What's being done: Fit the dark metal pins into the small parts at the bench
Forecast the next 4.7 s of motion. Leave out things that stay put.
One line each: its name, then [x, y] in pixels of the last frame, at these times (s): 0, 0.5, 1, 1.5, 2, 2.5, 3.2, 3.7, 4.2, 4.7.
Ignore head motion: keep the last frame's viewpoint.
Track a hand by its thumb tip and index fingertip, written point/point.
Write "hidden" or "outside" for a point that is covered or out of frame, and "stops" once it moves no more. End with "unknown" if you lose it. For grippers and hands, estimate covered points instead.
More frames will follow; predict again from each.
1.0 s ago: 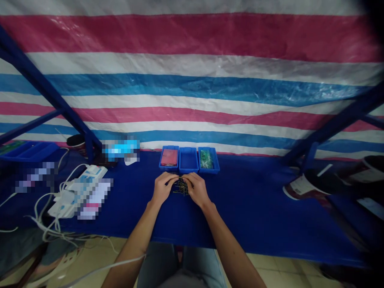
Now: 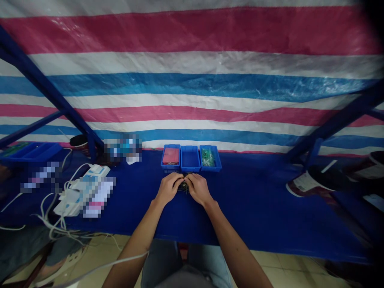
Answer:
left hand: [182, 179]/[185, 179] [182, 179]/[184, 179] [181, 178]/[183, 182] [180, 177]/[182, 181] [182, 179]/[184, 179] [183, 181]/[185, 179] [182, 179]/[184, 177] [181, 178]/[182, 177] [180, 177]/[181, 178] [178, 175]/[176, 184]

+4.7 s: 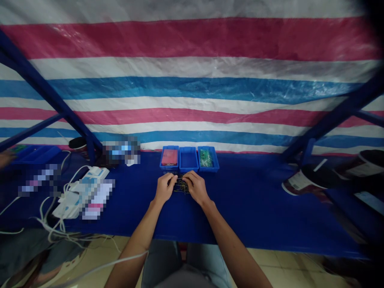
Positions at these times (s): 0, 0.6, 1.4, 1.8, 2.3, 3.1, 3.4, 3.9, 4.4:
dark metal pin: [180, 178] [190, 159] hidden hidden hidden hidden hidden hidden hidden
left hand: [176, 176]/[175, 185] [163, 169]/[166, 175] [174, 174]/[175, 180] [182, 180]/[181, 183] [184, 183]/[183, 178] [180, 180]/[182, 183] [180, 179]/[183, 182] [182, 181]/[185, 183] [179, 179]/[181, 183]
right hand: [185, 178]/[182, 180] [193, 160]/[191, 158] [187, 180]/[188, 183] [190, 177]/[190, 179] [189, 177]/[187, 179] [185, 179]/[180, 181] [186, 179]/[181, 180] [185, 178]/[185, 184] [185, 177]/[185, 183]

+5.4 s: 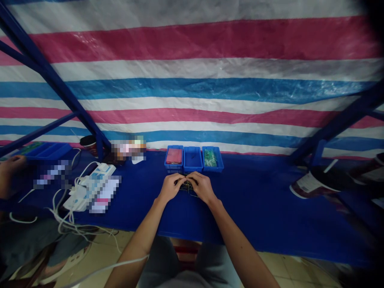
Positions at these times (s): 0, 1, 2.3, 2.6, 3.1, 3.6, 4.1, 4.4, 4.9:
dark metal pin: [186, 178] [187, 175] [198, 179] [188, 177] [188, 179] stops
left hand: [185, 179]/[187, 182] [183, 176]/[184, 180] [184, 177]/[186, 177] [186, 179]/[187, 180] [187, 180]/[188, 181] [187, 180]/[188, 182] [186, 180]/[188, 182] [186, 179]/[184, 186] [185, 179]/[179, 189]
right hand: [189, 178]/[185, 179] [192, 175]/[189, 177] [200, 180]/[199, 183] [191, 176]/[189, 179] [191, 179]/[186, 179] [190, 180]/[186, 180] [190, 180]/[187, 179] [190, 181]/[186, 182] [189, 181]/[186, 183]

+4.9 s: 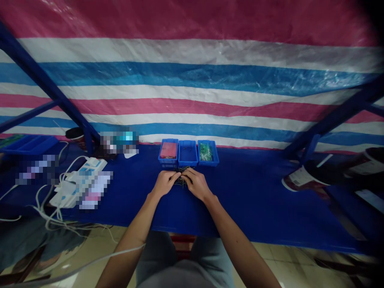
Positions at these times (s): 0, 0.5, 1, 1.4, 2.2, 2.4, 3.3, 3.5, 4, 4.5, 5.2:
dark metal pin: [181, 174] [181, 174] [182, 174] [182, 174] [181, 174] [181, 174] [181, 174] [181, 174] [181, 174] [182, 173] [193, 160]
left hand: [180, 174]/[173, 183] [180, 175]/[181, 178] [180, 175]/[182, 175] [180, 174]/[182, 174] [180, 174]/[181, 175] [180, 174]/[180, 177] [179, 174]/[178, 180] [180, 173]/[179, 179] [180, 173]/[180, 177] [179, 173]/[180, 177] [174, 168]/[176, 173]
right hand: [183, 176]/[180, 177] [184, 175]/[181, 176] [184, 175]/[181, 176] [184, 175]/[179, 176] [184, 175]/[181, 175] [185, 174]/[182, 177] [184, 175]/[180, 177] [184, 176]/[180, 177] [185, 173]/[184, 177] [186, 172]/[186, 179] [197, 161]/[194, 160]

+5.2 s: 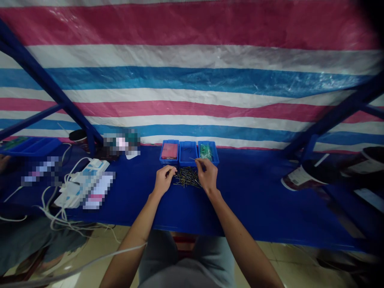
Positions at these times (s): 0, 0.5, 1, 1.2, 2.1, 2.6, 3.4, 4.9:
dark metal pin: hidden hidden hidden hidden hidden [194, 172] [183, 174] [183, 174]
left hand: [175, 169]/[177, 173] [175, 168]/[177, 172] [176, 169]/[178, 172] [176, 169]/[178, 172] [176, 169]/[178, 173] [177, 170]/[179, 171] [182, 175]/[182, 175] [182, 175]/[182, 177]
right hand: [198, 161]/[195, 160] [206, 170]/[204, 171] [204, 178]/[202, 174] [203, 178]/[199, 173] [202, 178]/[200, 175] [195, 172]/[197, 173] [185, 174]/[182, 174] [186, 175]/[182, 176]

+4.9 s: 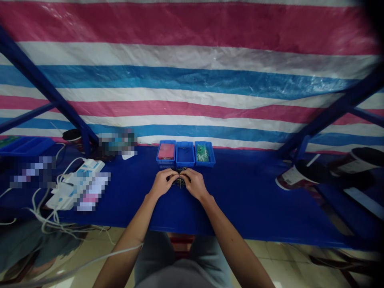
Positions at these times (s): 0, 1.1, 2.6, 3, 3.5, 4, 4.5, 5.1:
dark metal pin: [179, 174] [179, 175] [180, 175] [179, 174] [180, 174] [180, 172] [193, 156] hidden
left hand: [178, 175]/[179, 177] [178, 175]/[179, 177] [178, 175]/[179, 179] [178, 175]/[179, 178] [178, 174]/[179, 177] [178, 174]/[179, 177] [173, 170]/[174, 173] [173, 170]/[174, 172]
right hand: [182, 175]/[179, 176] [182, 173]/[181, 177] [183, 174]/[180, 177] [182, 174]/[178, 175] [182, 173]/[182, 178] [183, 172]/[185, 178] [197, 159]/[195, 156] [200, 181]/[199, 180]

